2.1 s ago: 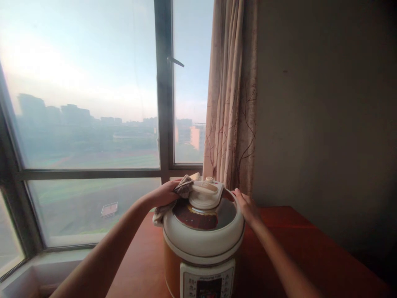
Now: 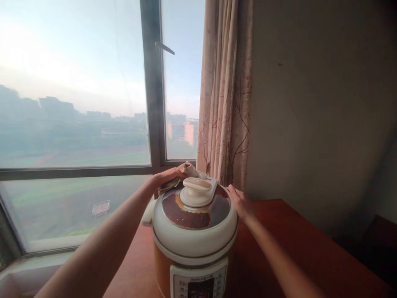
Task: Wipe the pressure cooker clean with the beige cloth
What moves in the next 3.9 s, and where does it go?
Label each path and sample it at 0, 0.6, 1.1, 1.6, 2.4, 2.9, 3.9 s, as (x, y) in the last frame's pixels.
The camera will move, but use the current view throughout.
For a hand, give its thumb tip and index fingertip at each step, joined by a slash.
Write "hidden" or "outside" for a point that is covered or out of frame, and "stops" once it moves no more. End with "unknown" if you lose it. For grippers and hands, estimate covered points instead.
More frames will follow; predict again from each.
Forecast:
beige cloth: (181, 174) (178, 203) (173, 249) (191, 229) (170, 211) (214, 239) (165, 222)

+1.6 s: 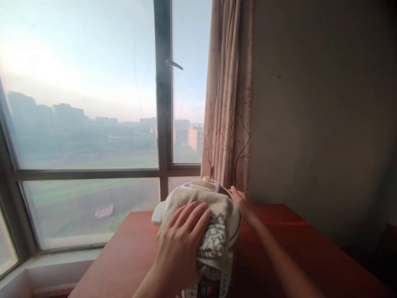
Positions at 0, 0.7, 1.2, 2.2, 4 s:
beige cloth: (198, 223) (179, 207) (218, 234) (176, 216) (243, 221)
left hand: (201, 256)/(214, 212) (182, 224)/(196, 200) (237, 271)/(248, 240) (185, 235)/(188, 208) (163, 205)/(166, 201)

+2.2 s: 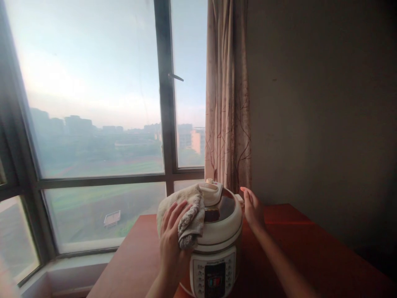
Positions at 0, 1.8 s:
beige cloth: (183, 215) (244, 219)
left hand: (191, 232)/(193, 207) (170, 206)/(173, 203)
right hand: (245, 190)/(239, 189) (240, 242)/(240, 217)

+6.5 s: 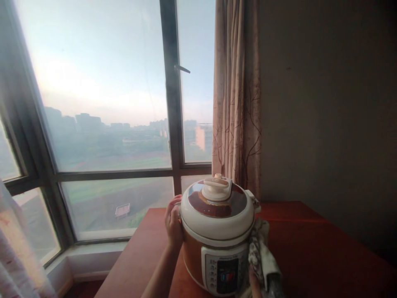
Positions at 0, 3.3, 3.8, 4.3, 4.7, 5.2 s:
beige cloth: (262, 255) hidden hidden hidden (261, 230) (250, 253)
pressure cooker: (218, 235) (219, 225) stops
left hand: (177, 206)/(182, 202) (188, 190)/(191, 187) (189, 190)/(192, 186) (189, 191)/(191, 186) (188, 190)/(191, 188) (183, 192)/(188, 189)

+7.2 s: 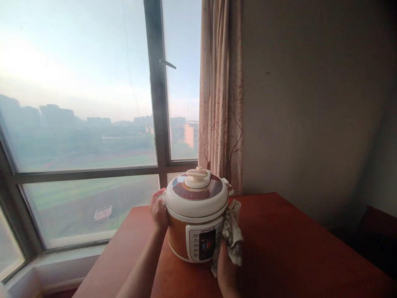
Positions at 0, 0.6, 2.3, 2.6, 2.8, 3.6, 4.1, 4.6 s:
beige cloth: (231, 236) (228, 230) hidden (243, 253) (239, 242) (224, 200) (209, 252) (209, 250)

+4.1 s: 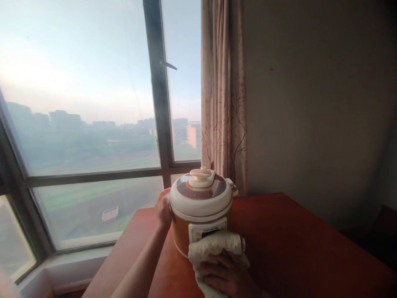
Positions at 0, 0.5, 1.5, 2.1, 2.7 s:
beige cloth: (216, 255) (216, 253) (198, 255) (197, 253) (229, 202)
right hand: (214, 289)/(204, 285) (216, 278)/(207, 270) (185, 278)/(177, 269) (185, 266)/(178, 255) (235, 191)/(233, 177)

